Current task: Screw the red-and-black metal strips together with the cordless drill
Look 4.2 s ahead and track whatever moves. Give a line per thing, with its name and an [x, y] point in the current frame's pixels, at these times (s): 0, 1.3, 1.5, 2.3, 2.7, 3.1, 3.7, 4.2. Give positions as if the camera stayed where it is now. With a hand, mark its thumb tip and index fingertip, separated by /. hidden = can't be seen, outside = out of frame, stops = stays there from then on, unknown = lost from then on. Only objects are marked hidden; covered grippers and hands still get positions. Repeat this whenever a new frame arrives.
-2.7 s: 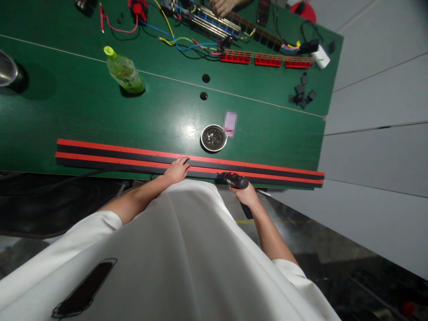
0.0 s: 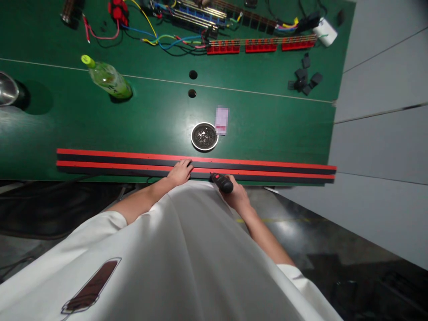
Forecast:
black cordless drill: [223, 183] [231, 188] [231, 185] [232, 176] [230, 174] stops
long red-and-black metal strip assembly: [190, 169] [168, 165] [162, 164] [169, 165] [167, 164] stops
left hand: [190, 173]/[193, 169] [164, 176]/[171, 155] [154, 175]/[162, 154] [182, 173]/[181, 154] [189, 176]/[192, 154] [189, 176]/[193, 153] [189, 176]/[191, 156] [191, 166]/[189, 156]
right hand: [221, 190]/[223, 179] [223, 194]/[226, 194] [223, 193]/[227, 195] [225, 180]/[228, 180] [224, 180]/[225, 177] [225, 179]/[226, 174] unknown

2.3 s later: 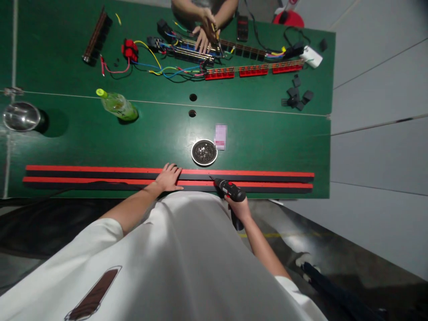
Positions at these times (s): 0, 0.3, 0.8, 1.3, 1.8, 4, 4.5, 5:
black cordless drill: [231, 191] [230, 189] [230, 189] [228, 188] [227, 188] [225, 186] [219, 185] [224, 181]
long red-and-black metal strip assembly: [170, 180] [168, 179] [167, 178] [165, 178] [165, 179] [154, 179] [151, 179] [149, 178]
left hand: [183, 188]/[182, 169] [190, 191]/[192, 169] [190, 191]/[193, 168] [189, 191]/[191, 170] [192, 180]/[190, 170] stops

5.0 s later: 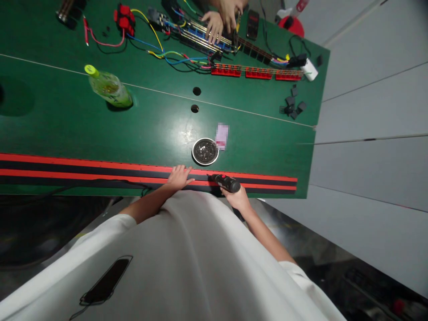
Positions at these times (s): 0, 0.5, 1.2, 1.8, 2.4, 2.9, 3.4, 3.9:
black cordless drill: [227, 184] [225, 188] [223, 189] [222, 188] [225, 186] [236, 189] [245, 192] [248, 194]
long red-and-black metal strip assembly: [147, 177] [150, 176] [148, 176] [152, 178] [152, 177] [153, 177] [155, 180] [155, 180]
left hand: [194, 179]/[192, 168] [193, 178]/[189, 169] [192, 177]/[189, 169] [192, 176]/[188, 169] [192, 176]/[189, 169] [192, 176]/[190, 169] [207, 175]/[206, 177] [207, 181]/[208, 178]
right hand: [221, 188]/[222, 180] [219, 194]/[223, 183] [222, 195]/[222, 184] [221, 197]/[222, 184] [218, 194]/[223, 180] [225, 194]/[228, 192] [240, 197]/[238, 202] [242, 198]/[240, 203]

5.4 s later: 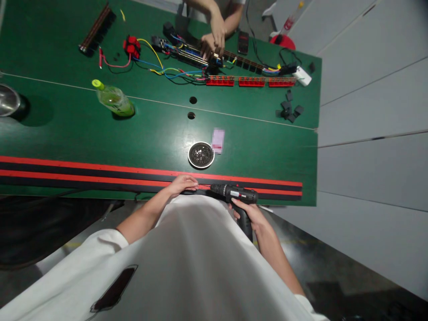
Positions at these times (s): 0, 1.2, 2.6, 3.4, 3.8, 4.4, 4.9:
black cordless drill: [237, 195] [226, 187] [221, 185] stops
left hand: [199, 185]/[197, 184] [201, 182]/[206, 179] [183, 177]/[186, 178] stops
right hand: [233, 200]/[231, 208] [217, 194]/[220, 191] [215, 192]/[216, 185] [215, 191]/[216, 183] [215, 192]/[216, 184] [214, 192]/[216, 183] [215, 193]/[218, 180]

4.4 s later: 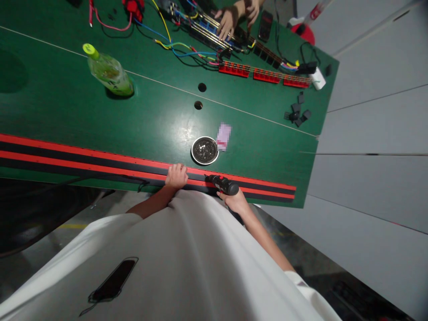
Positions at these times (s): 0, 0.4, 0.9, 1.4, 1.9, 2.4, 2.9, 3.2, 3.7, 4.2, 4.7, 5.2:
long red-and-black metal strip assembly: [146, 172] [148, 172] [149, 172] [148, 172] [147, 173] [147, 173] [147, 173] [146, 173] [144, 173] [142, 174] [139, 173] [135, 175]

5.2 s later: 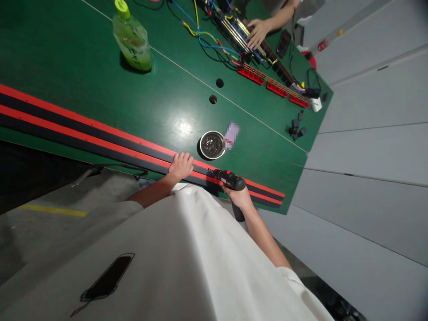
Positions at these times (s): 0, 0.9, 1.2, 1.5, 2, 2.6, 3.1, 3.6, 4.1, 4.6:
right hand: [222, 186]/[225, 184] [220, 188]/[227, 190] [220, 188]/[227, 190] [220, 187]/[228, 191] [222, 183]/[228, 185] [222, 186]/[229, 187] [222, 184]/[227, 179] [222, 183]/[226, 174] [224, 183]/[229, 184] [224, 183]/[228, 178]

